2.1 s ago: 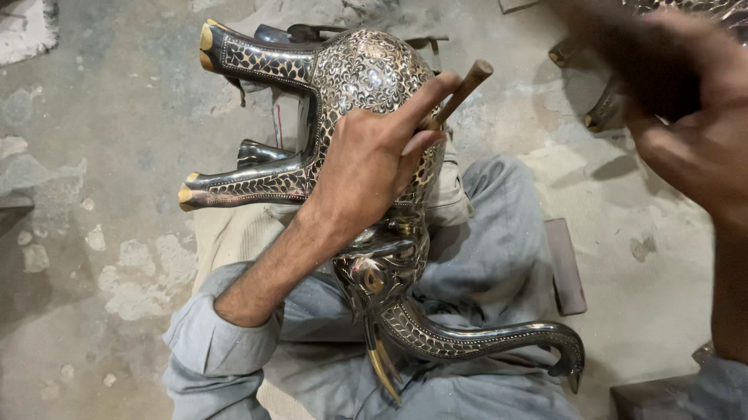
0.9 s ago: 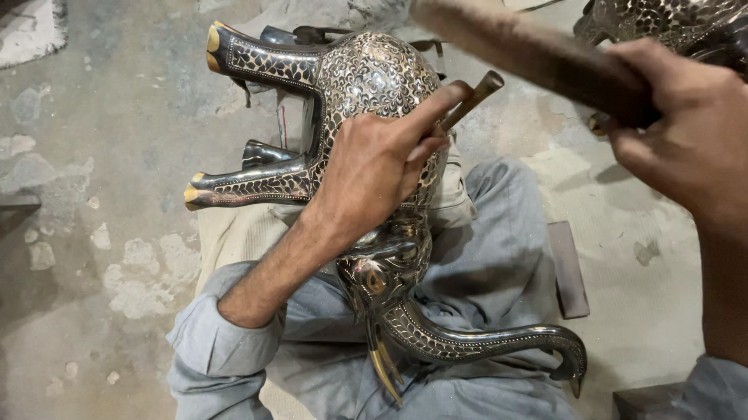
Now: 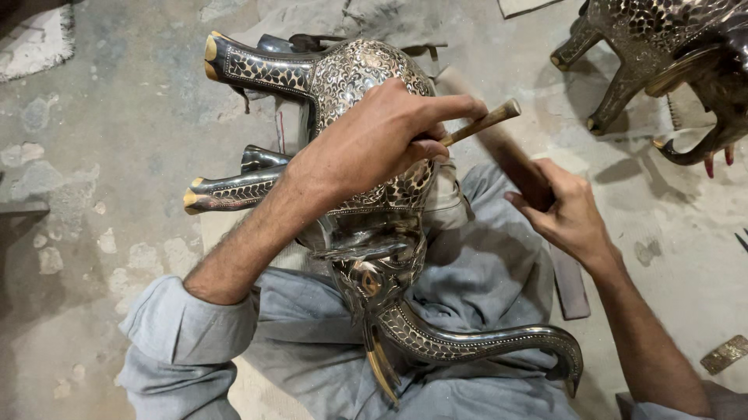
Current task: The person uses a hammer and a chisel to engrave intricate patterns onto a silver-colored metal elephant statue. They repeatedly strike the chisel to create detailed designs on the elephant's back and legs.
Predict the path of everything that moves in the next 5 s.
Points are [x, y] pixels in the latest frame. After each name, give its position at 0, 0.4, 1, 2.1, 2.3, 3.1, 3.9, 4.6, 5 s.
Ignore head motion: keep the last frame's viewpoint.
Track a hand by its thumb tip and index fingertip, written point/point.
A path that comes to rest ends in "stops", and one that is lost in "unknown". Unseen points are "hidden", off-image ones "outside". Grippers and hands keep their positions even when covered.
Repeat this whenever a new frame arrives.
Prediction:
engraved metal elephant statue: [374, 187] [374, 187] [374, 187] [374, 187] [374, 187] [374, 187] [369, 182] [439, 164] [440, 172]
slim metal chisel: [479, 125] [479, 123] [479, 117] [483, 116] [484, 116] [496, 114] [347, 115] [322, 119] [333, 144]
flat wooden mallet stick: [500, 145] [556, 109] [527, 128] [613, 100] [634, 98] [568, 128] [703, 102] [651, 234] [637, 226]
left hand: [451, 154]/[478, 108] [451, 149]/[480, 107] [446, 139]/[479, 102] [458, 145]/[482, 100] [460, 145]/[484, 98] [470, 134]/[502, 94] [364, 145]/[337, 107] [336, 133]/[310, 108] [350, 162]/[323, 131]
right hand: [511, 200]/[525, 174] [560, 169]/[586, 138] [557, 186]/[561, 151] [560, 178]/[578, 161] [562, 175]/[576, 155] [590, 190]/[598, 157] [619, 215]/[637, 183] [646, 317]/[627, 272] [655, 310]/[647, 273]

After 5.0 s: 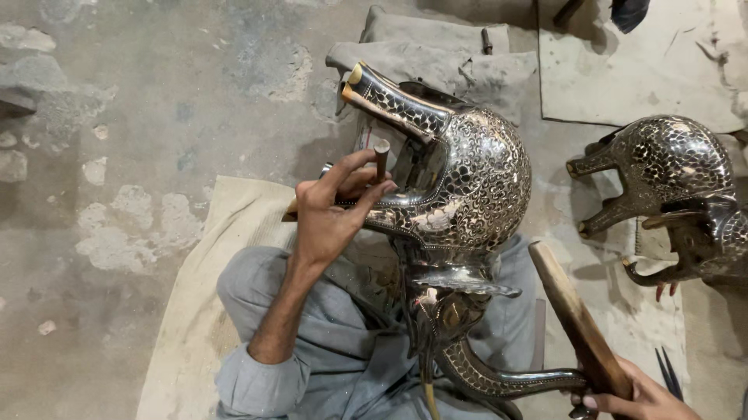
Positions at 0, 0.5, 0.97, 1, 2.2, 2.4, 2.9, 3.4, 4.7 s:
slim metal chisel: [381, 166] [434, 174] [437, 173] [437, 173] [424, 175] [424, 175] [426, 177] [431, 178] [433, 180]
flat wooden mallet stick: [577, 320] [651, 221] [554, 168] [550, 164] [521, 115] [501, 125] [535, 119] [567, 118] [575, 143]
left hand: [389, 187]/[379, 151] [434, 207]/[427, 160] [434, 208]/[429, 161] [434, 208]/[429, 161] [422, 206]/[418, 167] [419, 207]/[419, 167] [425, 212]/[420, 169] stops
right hand: [575, 395]/[573, 361] [654, 294]/[680, 241] [633, 211]/[606, 148] [631, 209]/[605, 142] [592, 172]/[567, 98] [586, 172]/[564, 109] [599, 174]/[579, 104] [609, 185]/[590, 118] [613, 204]/[593, 154]

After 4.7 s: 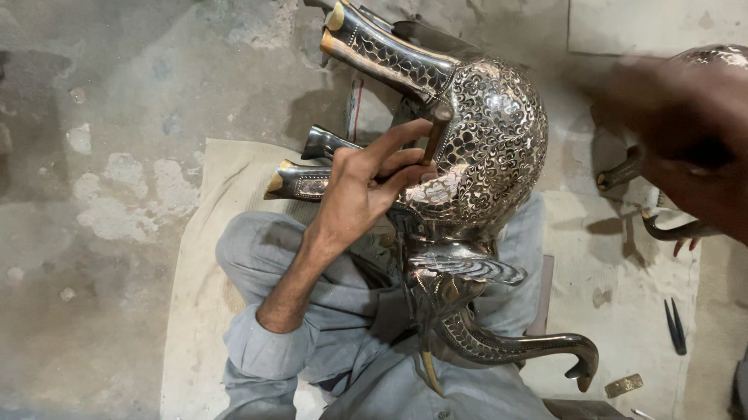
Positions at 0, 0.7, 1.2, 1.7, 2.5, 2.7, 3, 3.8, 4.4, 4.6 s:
flat wooden mallet stick: [602, 84] [534, 97] [640, 83] [538, 109] [540, 87] [567, 48] [533, 107] [548, 95] [588, 85] [583, 71]
right hand: [639, 156]/[622, 98] [641, 129]/[647, 71] [630, 139]/[607, 83] [631, 139]/[595, 77] [619, 140]/[596, 80] [617, 143]/[611, 58] [619, 150]/[591, 88] [629, 142]/[620, 71] [619, 151]/[622, 73] [619, 148]/[631, 68]

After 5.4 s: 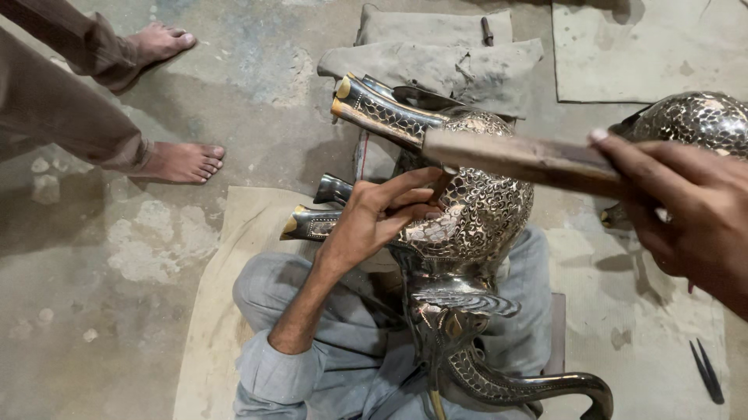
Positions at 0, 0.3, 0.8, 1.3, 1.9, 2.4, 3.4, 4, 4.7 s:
slim metal chisel: [442, 186] [442, 187] [440, 179] [440, 180] [439, 177] [454, 183] [453, 187] [455, 189] [457, 192]
flat wooden mallet stick: [538, 163] [550, 155] [544, 165] [558, 145] [548, 162] [541, 158] [531, 158] [581, 122] [574, 153]
left hand: [429, 213]/[437, 167] [429, 214]/[438, 168] [430, 206]/[438, 160] [430, 207]/[439, 159] [436, 206]/[441, 162] [441, 213]/[451, 166] [440, 214]/[451, 171] stops
right hand: [616, 193]/[592, 135] [625, 204]/[617, 131] [620, 200]/[598, 143] [627, 188]/[612, 133] [631, 190]/[601, 134] [619, 213]/[589, 150] [613, 211]/[588, 138] [602, 192]/[629, 117] [613, 206]/[635, 134]

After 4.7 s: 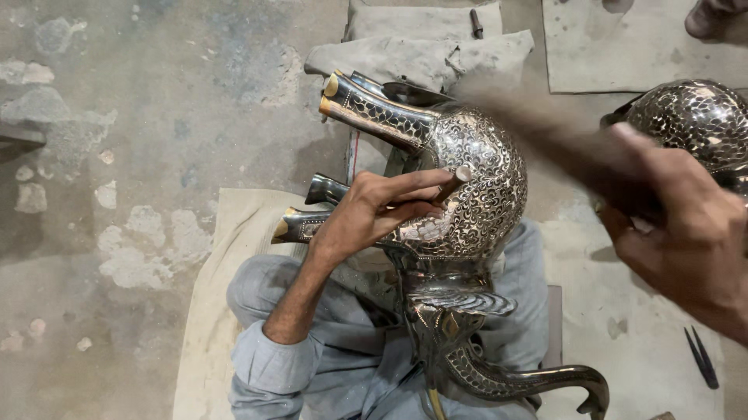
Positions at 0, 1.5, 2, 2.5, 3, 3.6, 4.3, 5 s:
flat wooden mallet stick: [567, 146] [594, 179] [522, 162] [645, 164] [545, 163] [534, 179] [558, 188] [562, 191]
left hand: [432, 212]/[448, 170] [429, 214]/[446, 175] [433, 211]/[451, 171] [439, 209]/[455, 167] [437, 210]/[455, 170] [440, 214]/[463, 174] [442, 214]/[465, 172] [441, 217]/[467, 181]
right hand: [607, 198]/[627, 125] [596, 211]/[650, 133] [602, 222]/[577, 161] [612, 202]/[627, 125] [615, 215]/[607, 156] [620, 238]/[600, 173] [638, 231]/[639, 164] [633, 242]/[643, 181]

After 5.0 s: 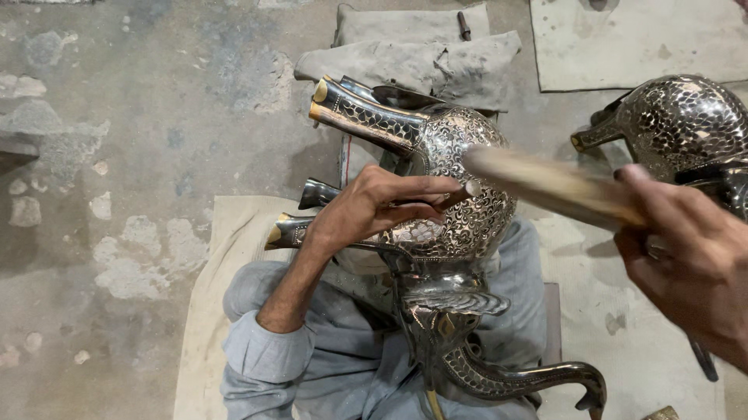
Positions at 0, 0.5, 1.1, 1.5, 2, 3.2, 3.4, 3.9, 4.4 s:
slim metal chisel: [456, 198] [458, 200] [455, 204] [460, 204] [459, 205] [469, 209] [452, 209] [461, 214] [468, 207]
flat wooden mallet stick: [555, 189] [575, 196] [545, 206] [599, 210] [619, 217] [594, 192] [546, 223] [554, 237] [557, 208]
left hand: [436, 218]/[460, 182] [435, 218]/[462, 185] [434, 219]/[461, 190] [434, 219]/[461, 192] [435, 219]/[461, 191] [444, 222]/[478, 198] [436, 217]/[466, 203] [438, 221]/[476, 203] [439, 221]/[468, 197]
right hand: [627, 237]/[634, 176] [629, 233]/[645, 180] [624, 248]/[630, 194] [633, 233]/[668, 176] [615, 245]/[656, 179] [610, 244]/[644, 174] [616, 237]/[617, 200] [610, 248]/[612, 221] [596, 261]/[603, 198]

